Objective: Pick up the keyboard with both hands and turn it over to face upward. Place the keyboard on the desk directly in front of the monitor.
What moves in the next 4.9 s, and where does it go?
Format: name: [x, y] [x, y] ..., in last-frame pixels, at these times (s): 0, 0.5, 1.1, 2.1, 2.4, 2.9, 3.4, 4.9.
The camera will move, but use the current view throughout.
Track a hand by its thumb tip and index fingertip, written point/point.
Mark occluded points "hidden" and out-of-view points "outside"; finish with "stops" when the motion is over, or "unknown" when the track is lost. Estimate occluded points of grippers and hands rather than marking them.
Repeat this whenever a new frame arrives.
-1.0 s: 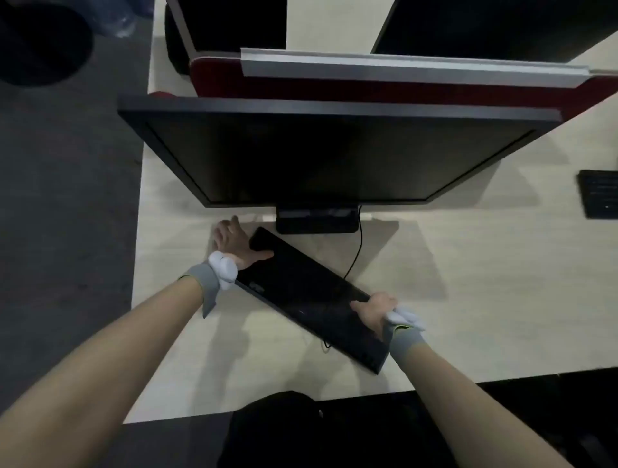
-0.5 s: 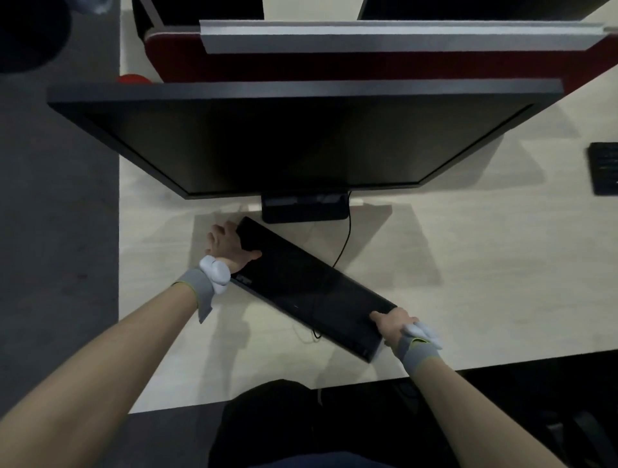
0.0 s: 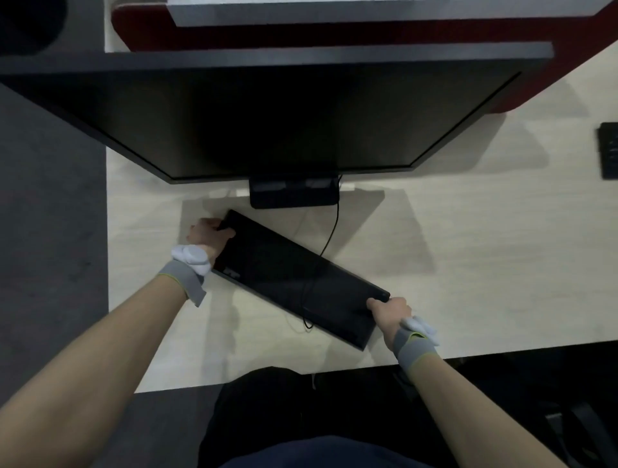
black wired keyboard: [299, 279] [304, 295] [317, 305] [331, 304] [342, 298] [347, 286] [345, 278] [325, 293]
left hand: [235, 231]/[223, 225] [240, 254]/[230, 262] [245, 269]/[224, 255] [240, 280]/[240, 279] [231, 278]/[242, 282] [232, 258]/[248, 276] [243, 266]/[246, 280] [258, 319]/[230, 301]
right hand: [365, 301]/[385, 313] [385, 291]/[392, 303] [401, 308]/[412, 291] [419, 306]/[418, 309] [432, 312]/[423, 310] [424, 300]/[429, 302] [429, 281]/[429, 282] [415, 300]/[416, 307]

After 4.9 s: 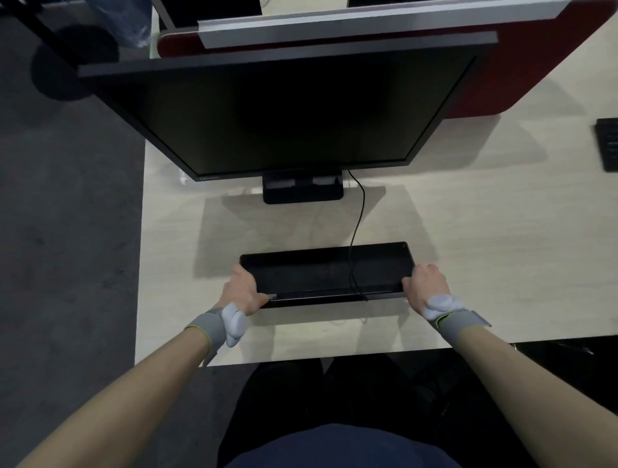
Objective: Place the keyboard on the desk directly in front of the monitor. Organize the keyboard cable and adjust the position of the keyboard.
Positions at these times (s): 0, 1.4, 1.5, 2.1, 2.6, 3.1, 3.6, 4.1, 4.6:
black wired keyboard: [328, 274] [326, 265] [325, 263] [315, 260] [314, 262] [305, 268] stops
black keyboard cable: [360, 216] [360, 216] [360, 216] [360, 216] [360, 216] [360, 216] [360, 216] [339, 204] [339, 205]
left hand: [267, 297]/[242, 281] [228, 274]/[235, 269] [231, 273]/[236, 266] [233, 277]/[234, 261] [228, 289]/[233, 278] [223, 293]/[226, 283] [236, 295]/[227, 286] [238, 291]/[223, 281] [239, 290]/[223, 282]
right hand: [414, 281]/[416, 289] [417, 254]/[418, 258] [413, 253]/[413, 255] [389, 255]/[395, 237] [391, 277]/[398, 254] [388, 284]/[389, 261] [337, 215]/[346, 216] [344, 199]/[359, 204] [363, 191]/[370, 206]

